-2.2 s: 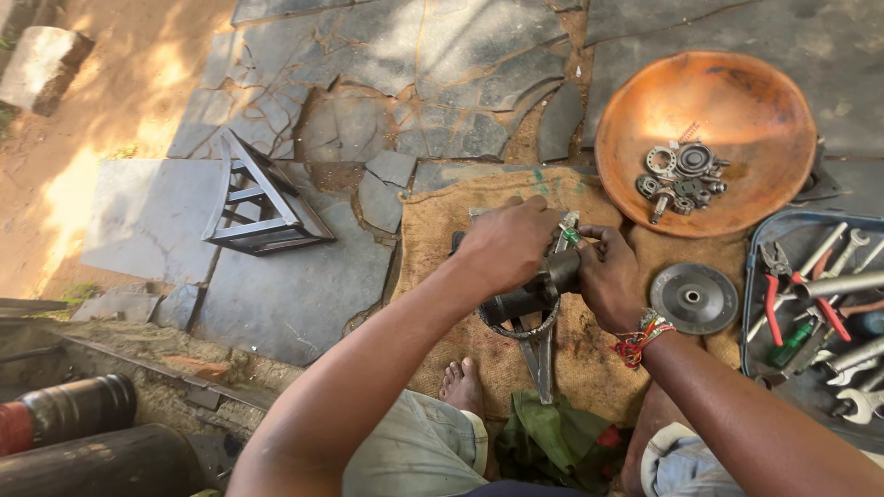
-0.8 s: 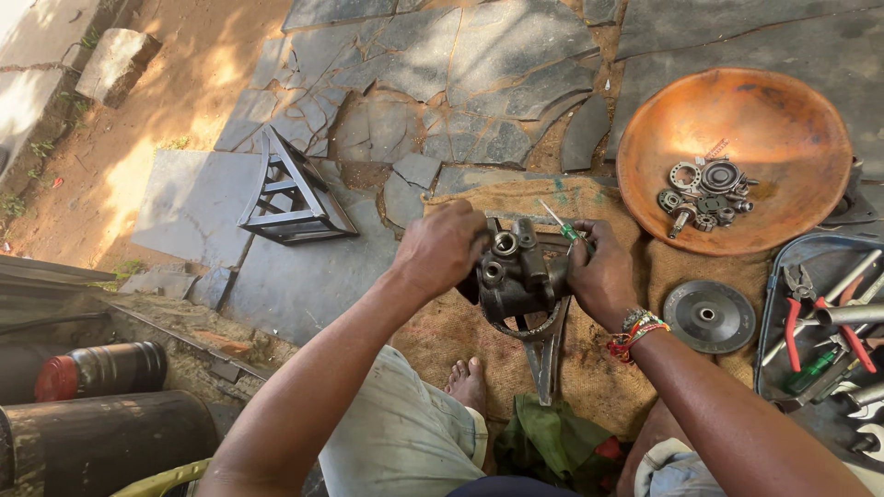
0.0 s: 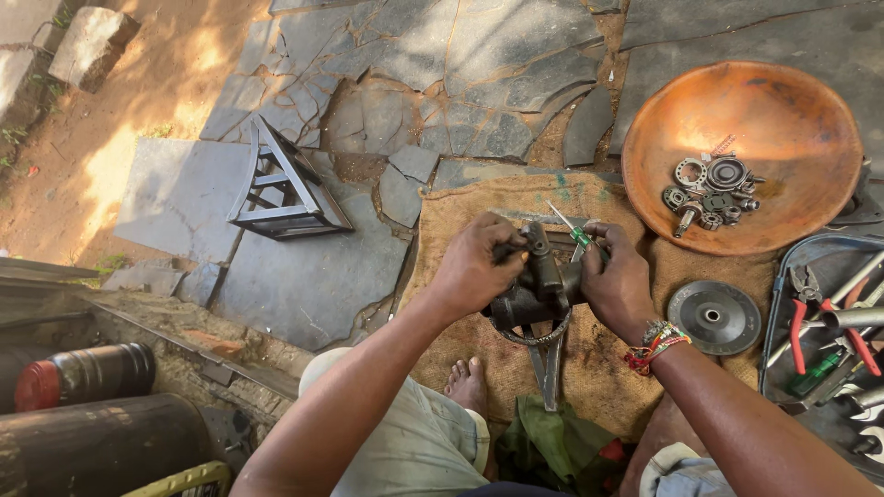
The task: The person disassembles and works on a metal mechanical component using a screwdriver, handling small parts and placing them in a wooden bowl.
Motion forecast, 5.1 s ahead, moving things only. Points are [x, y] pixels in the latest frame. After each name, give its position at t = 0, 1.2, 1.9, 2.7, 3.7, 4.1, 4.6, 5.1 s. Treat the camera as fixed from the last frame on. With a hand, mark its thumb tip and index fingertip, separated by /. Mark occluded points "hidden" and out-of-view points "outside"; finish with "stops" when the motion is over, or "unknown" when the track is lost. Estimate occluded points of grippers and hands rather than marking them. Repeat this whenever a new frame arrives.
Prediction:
dark cleaning rag: [503, 254] hidden [499, 227] hidden [473, 333] [522, 305] [506, 359] [522, 391]
left hand: [523, 257]/[519, 253] [518, 243]/[523, 237] [516, 235]/[503, 235] [520, 252]/[513, 244] [505, 277]/[505, 274] [529, 289]/[524, 273] [514, 302]/[512, 290] [518, 310]/[525, 305]

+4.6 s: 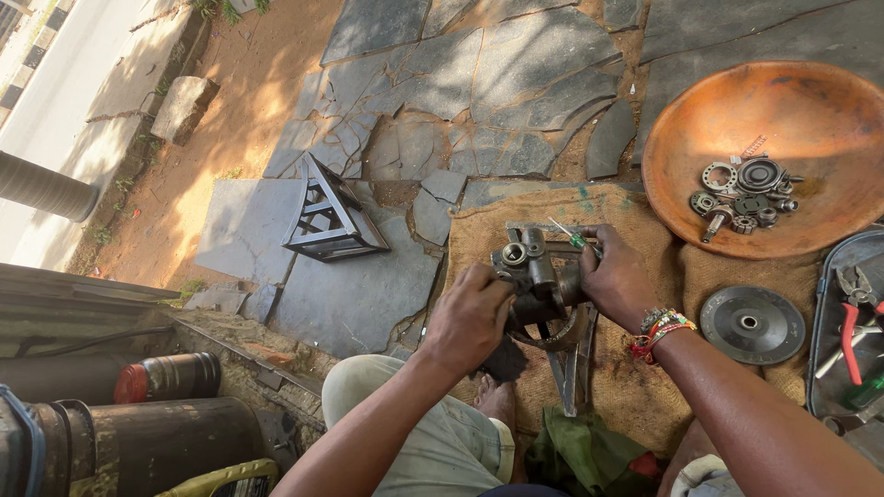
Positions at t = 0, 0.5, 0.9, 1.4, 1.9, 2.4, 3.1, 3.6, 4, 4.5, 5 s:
green-handled screwdriver: [576, 240] [576, 239] [578, 239] [574, 240] [581, 245] [579, 245] [590, 240] [636, 241] [645, 218] [638, 348] [680, 335]
dark cleaning rag: [503, 356] [522, 390] [537, 415] [555, 332] [527, 380] [526, 351] [546, 372] [564, 422] [567, 369] [532, 393] [512, 359]
left hand: [509, 300]/[508, 290] [517, 310]/[525, 305] [534, 356]/[539, 347] [524, 311]/[528, 307] [496, 308]/[496, 291] [527, 289]/[518, 292] [540, 308]/[542, 299] [547, 359]/[553, 345] [555, 347]/[558, 335] [539, 373]/[546, 367] [522, 309]/[507, 319]
right hand: [588, 248]/[589, 234] [584, 247]/[587, 233] [592, 247]/[593, 232] [585, 245]/[586, 232] [590, 249]/[591, 237] [589, 253]/[592, 236] [603, 246]/[601, 239] [627, 247]/[630, 230] [645, 215]/[647, 200] [607, 355]/[610, 333] [626, 328]/[640, 308]

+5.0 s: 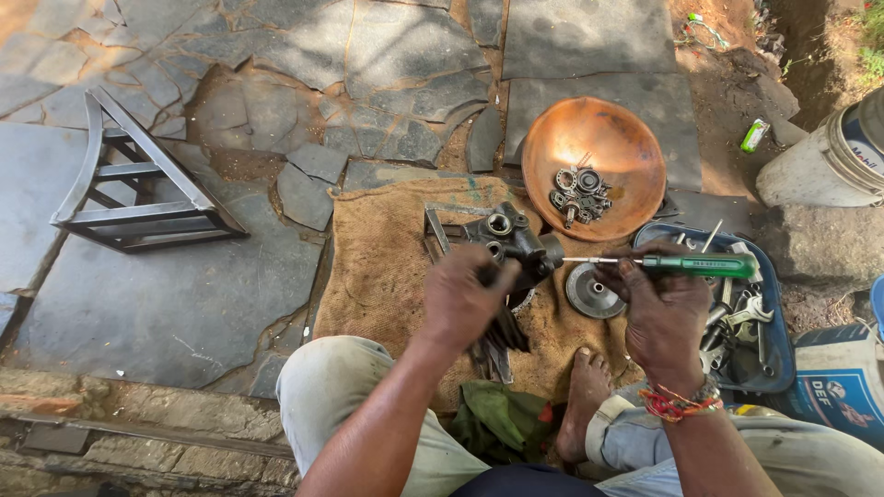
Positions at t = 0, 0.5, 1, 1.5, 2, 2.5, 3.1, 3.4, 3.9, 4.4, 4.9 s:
green-handled screwdriver: [663, 262] [598, 266] [597, 261] [608, 252] [589, 254] [599, 281] [599, 279] [598, 273] [601, 273] [600, 285] [581, 251]
dark cleaning rag: [504, 318] [485, 329] [485, 330] [485, 335] [486, 328] [487, 332] [486, 335] [487, 326] [488, 323] [487, 335] [484, 323]
left hand: [515, 271]/[493, 283] [515, 278]/[477, 239] [516, 277]/[477, 236] [518, 277]/[479, 238] [521, 276]/[480, 234] [521, 274]/[483, 232] [522, 272]/[483, 232] [521, 272]/[483, 230] [522, 272]/[483, 230] [517, 261]/[485, 233] [508, 254]/[489, 241]
right hand: [619, 267]/[628, 252] [579, 265]/[575, 248] [579, 263]/[574, 248] [575, 259]/[574, 243] [571, 265]/[568, 247] [576, 282]/[572, 265] [572, 274]/[572, 262] [573, 274]/[573, 263] [576, 273]/[582, 260] [565, 276]/[569, 264] [559, 268]/[558, 258]

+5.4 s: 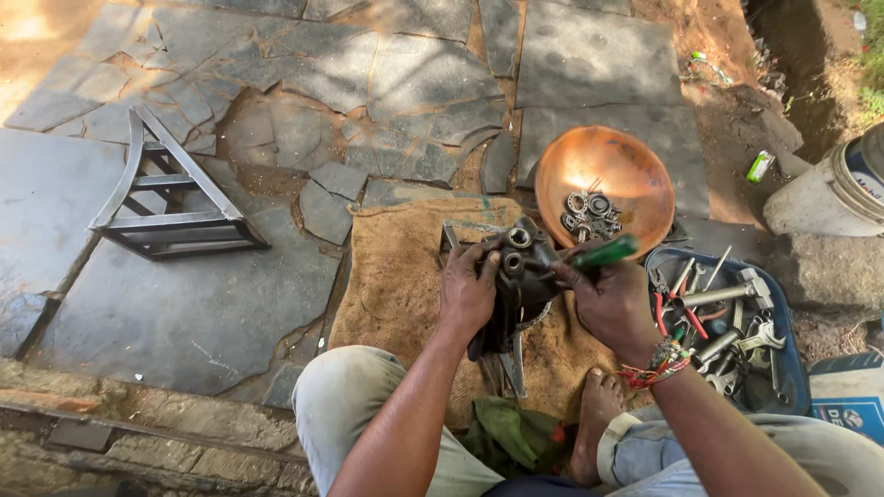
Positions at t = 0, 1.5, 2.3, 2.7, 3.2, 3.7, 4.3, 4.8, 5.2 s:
green-handled screwdriver: [588, 257] [596, 246] [585, 255] [579, 245] [558, 248] [560, 246] [581, 260] [571, 256] [620, 243]
right hand: [565, 268]/[565, 257] [560, 256]/[562, 248] [546, 272]/[552, 261] [545, 264]/[547, 256] [534, 276]/[535, 270] [551, 276]/[553, 269] [562, 270]/[563, 262] [558, 275]/[555, 268] [596, 258]/[595, 256]

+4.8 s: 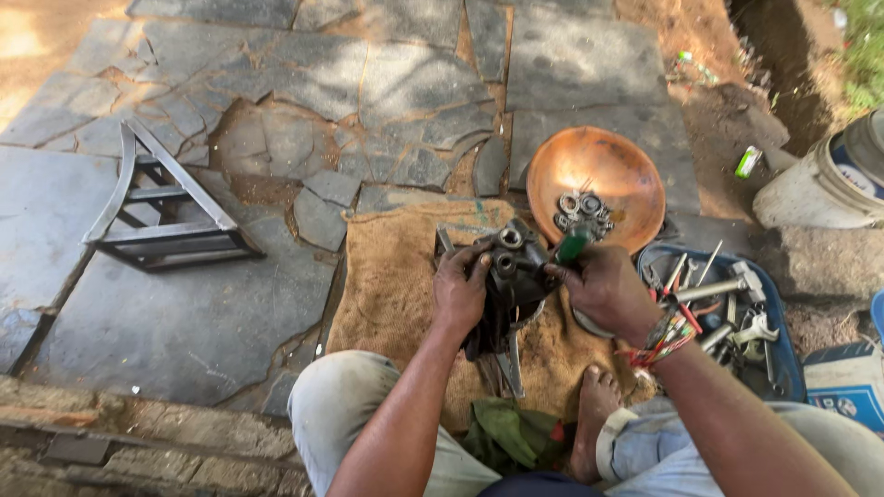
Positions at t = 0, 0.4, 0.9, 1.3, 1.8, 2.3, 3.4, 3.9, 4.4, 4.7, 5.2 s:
black metal pump housing: [517, 271] [520, 269] [517, 270] [505, 263] [512, 264] [514, 262] [519, 243] [517, 248] [506, 259] [508, 257] [493, 270]
green-handled screwdriver: [569, 250] [618, 235] [603, 272] [568, 261] [591, 285] [671, 258] [536, 200] [529, 205] [522, 210] stops
dark cleaning rag: [483, 333] [484, 331] [481, 330] [471, 342] [470, 328] [471, 313] [490, 264] [544, 286] [525, 315] [542, 305] [502, 365]
left hand: [486, 260]/[486, 248] [484, 258]/[485, 247] [479, 264]/[475, 249] [477, 275]/[463, 264] [462, 269]/[460, 263] [468, 269]/[448, 269] [537, 264]/[537, 252] [543, 243]/[528, 230] [518, 305]/[515, 296] [531, 289]/[526, 272] [492, 340]/[490, 328]
right hand: [557, 269]/[554, 262] [594, 251]/[594, 249] [576, 290]/[577, 284] [550, 279]/[546, 271] [557, 291]/[556, 286] [634, 270]/[620, 276] [535, 228]/[527, 243] [531, 229]/[521, 243] [527, 236]/[518, 248] stops

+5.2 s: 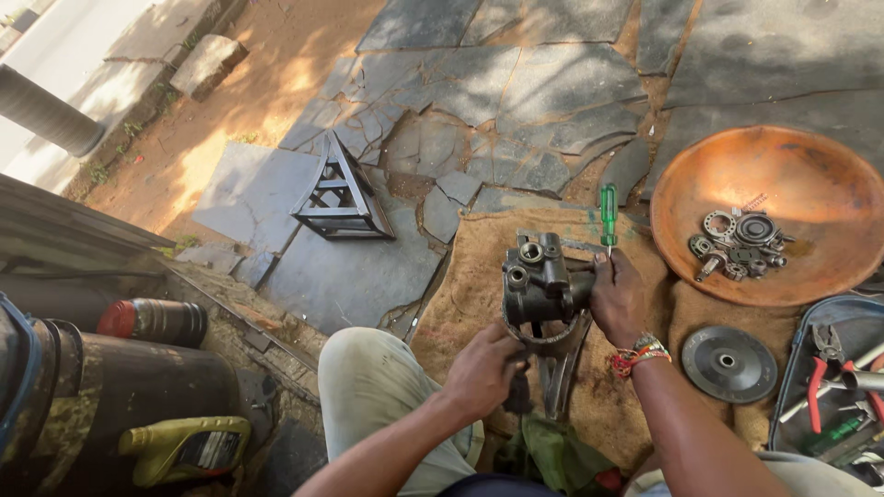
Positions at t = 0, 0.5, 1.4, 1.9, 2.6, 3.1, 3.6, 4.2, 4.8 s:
black metal pump housing: [544, 284] [531, 294] [530, 311] [540, 322] [511, 312] [531, 308] [532, 302] stops
green-handled screwdriver: [608, 222] [592, 222] [602, 244] [599, 251] [605, 249] [639, 232] [638, 253] [648, 252] [573, 269]
dark cleaning rag: [518, 387] [509, 365] [483, 301] [494, 338] [493, 290] [489, 313] [497, 276] stops
left hand: [513, 357]/[519, 345] [505, 323]/[505, 319] [505, 284]/[497, 274] [533, 284]/[538, 281] [515, 299]/[509, 292] [506, 281]/[496, 280] [508, 279]/[499, 277] [507, 277]/[501, 275] [521, 313]/[508, 265]
right hand: [600, 252]/[598, 262] [590, 258]/[585, 270] [596, 277]/[593, 294] [599, 281]/[598, 299] [561, 273]/[550, 274] [602, 259]/[603, 257] [600, 273]/[600, 264] [604, 273]/[603, 267] [554, 274]/[543, 266]

